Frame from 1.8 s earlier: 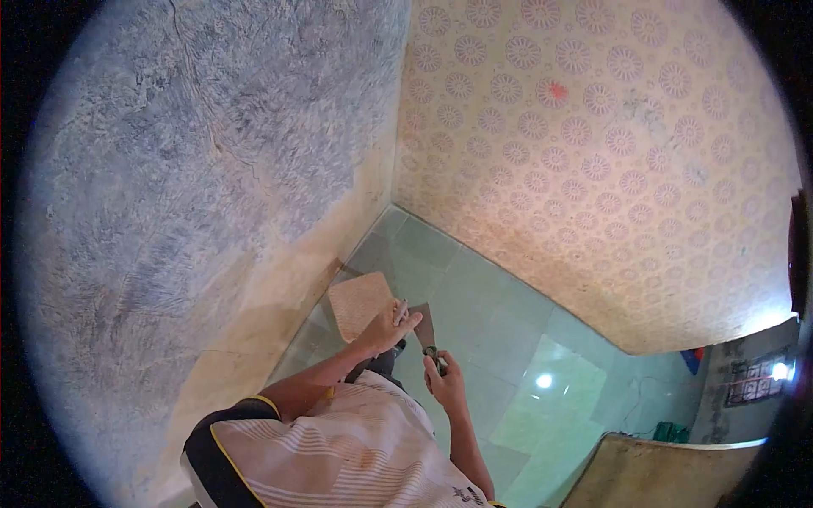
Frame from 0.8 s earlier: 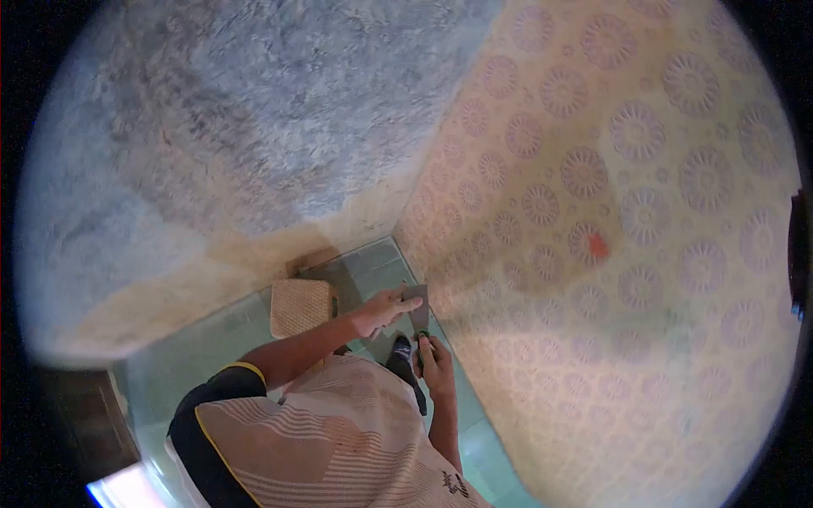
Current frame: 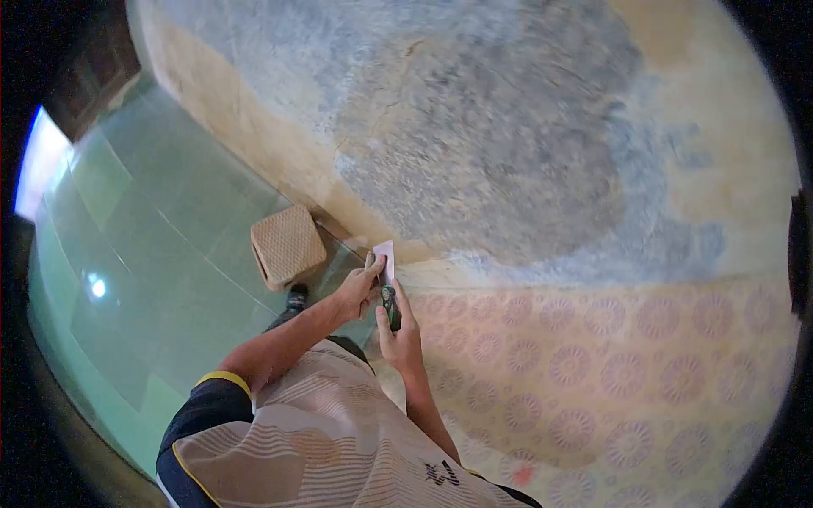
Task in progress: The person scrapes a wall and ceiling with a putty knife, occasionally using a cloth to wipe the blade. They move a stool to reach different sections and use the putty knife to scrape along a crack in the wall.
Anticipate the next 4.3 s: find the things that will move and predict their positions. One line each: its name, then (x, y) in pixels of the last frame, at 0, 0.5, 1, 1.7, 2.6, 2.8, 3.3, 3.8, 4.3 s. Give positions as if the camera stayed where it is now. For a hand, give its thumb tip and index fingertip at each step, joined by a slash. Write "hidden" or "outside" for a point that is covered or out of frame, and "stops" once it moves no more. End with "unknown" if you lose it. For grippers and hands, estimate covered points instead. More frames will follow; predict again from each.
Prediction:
putty knife with green and black handle: (387, 286) (409, 176) (409, 160) (403, 161) (376, 185) (367, 179) (372, 189) (370, 187) (362, 183)
small rolled gray cloth: (370, 264) (389, 172) (388, 159) (381, 156) (358, 183) (349, 175) (358, 183) (354, 179) (351, 177)
left hand: (383, 255)/(383, 282) (398, 153)/(408, 173) (390, 136)/(401, 152) (387, 138)/(398, 151) (361, 168)/(377, 178) (353, 160)/(367, 177) (361, 167)/(373, 184) (356, 161)/(368, 176) (354, 162)/(372, 175)
right hand: (382, 309)/(398, 281) (404, 187)/(412, 165) (412, 166)/(413, 148) (407, 170)/(405, 151) (381, 197)/(383, 177) (370, 187)/(373, 175) (369, 196)/(376, 188) (369, 198)/(375, 184) (361, 193)/(366, 174)

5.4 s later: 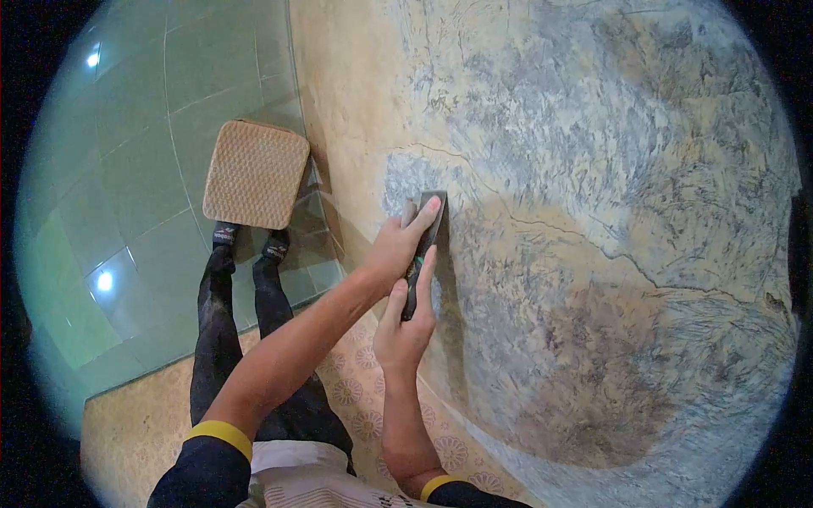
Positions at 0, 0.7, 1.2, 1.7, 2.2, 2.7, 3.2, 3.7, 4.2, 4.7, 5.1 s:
putty knife with green and black handle: (419, 255) (425, 274) (423, 235) (435, 276) (422, 232) (427, 250) (422, 212) (507, 278) (507, 271) (504, 283) (482, 271)
small rolled gray cloth: (408, 215) (413, 231) (408, 194) (424, 230) (406, 190) (410, 201) (395, 185) (432, 323) (452, 322) (437, 318) (424, 298)
left hand: (437, 205)/(432, 232) (439, 209)/(436, 237) (435, 187)/(431, 213) (451, 209)/(444, 224) (436, 175)/(431, 201) (434, 179)/(437, 219) (414, 162)/(426, 190) (462, 296)/(479, 252) (477, 305)/(498, 251) (467, 300)/(495, 255) (456, 297)/(483, 250)
right hand: (405, 288)/(438, 255) (408, 293)/(439, 261) (408, 275)/(437, 242) (416, 291)/(444, 258) (406, 264)/(435, 227) (413, 288)/(445, 244) (411, 241)/(419, 226) (594, 387)/(539, 361) (557, 345)/(503, 340) (538, 362)/(484, 353) (502, 351)/(456, 343)

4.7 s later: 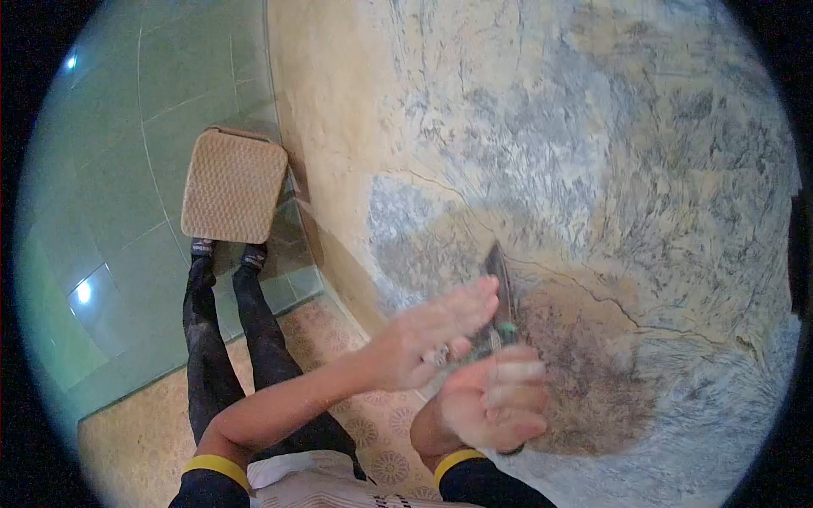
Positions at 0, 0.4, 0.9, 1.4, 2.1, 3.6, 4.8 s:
putty knife with green and black handle: (502, 326) (481, 315) (469, 304) (415, 254) (392, 259) (406, 280) (434, 281)
small rolled gray cloth: (438, 356) (424, 336) (415, 332) (369, 269) (351, 263) (369, 276) (380, 297)
left hand: (466, 338)/(491, 293) (454, 335)/(479, 290) (437, 317)/(456, 274) (399, 270)/(409, 266) (367, 253)/(379, 265) (389, 271)/(405, 255) (406, 283)/(413, 265)
right hand: (535, 402)/(486, 392) (505, 395)/(460, 383) (476, 344)/(452, 345) (411, 280)/(402, 290) (368, 278)/(370, 287) (392, 289)/(380, 301) (464, 309)/(440, 317)

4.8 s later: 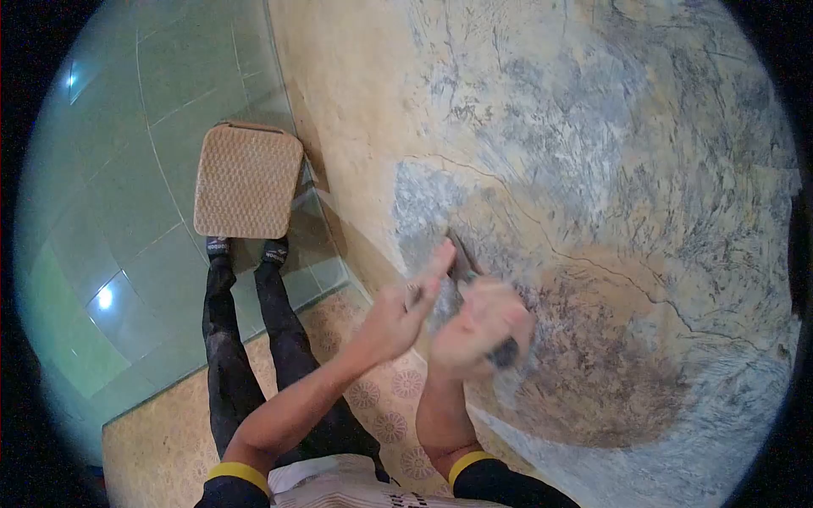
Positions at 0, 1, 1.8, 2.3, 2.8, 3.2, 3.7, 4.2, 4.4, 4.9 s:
putty knife with green and black handle: (473, 279) (475, 298) (466, 299) (471, 297) (468, 299) (476, 300) (445, 296) (420, 486) outside outside
small rolled gray cloth: (412, 297) (417, 311) (411, 309) (418, 312) (421, 315) (428, 315) (391, 289) (199, 389) outside hidden
left hand: (441, 281)/(447, 259) (441, 296)/(452, 265) (437, 297)/(450, 270) (447, 299)/(455, 266) (455, 314)/(460, 281) (454, 307)/(453, 266) (415, 294)/(414, 293) (216, 388)/(230, 386) outside/(344, 483) outside/(320, 492)
right hand: (512, 316)/(482, 323) (517, 330)/(481, 334) (497, 335)/(479, 334) (508, 337)/(477, 341) (499, 358)/(478, 352) (477, 326)/(474, 329) (444, 281)/(432, 289) (404, 492)/(405, 483) outside outside

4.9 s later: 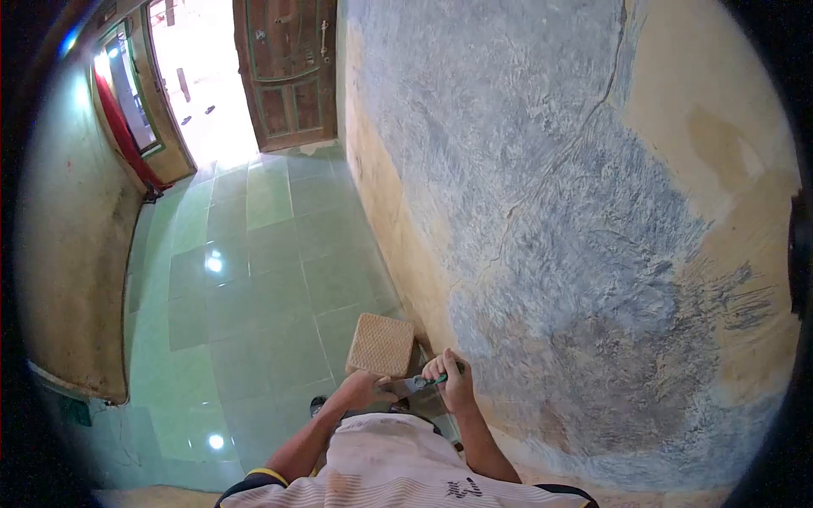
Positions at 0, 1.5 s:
putty knife with green and black handle: (420, 382) (214, 290)
left hand: (393, 400)/(386, 386) (197, 272)/(198, 280)
right hand: (443, 350)/(439, 371) (211, 295)/(226, 309)

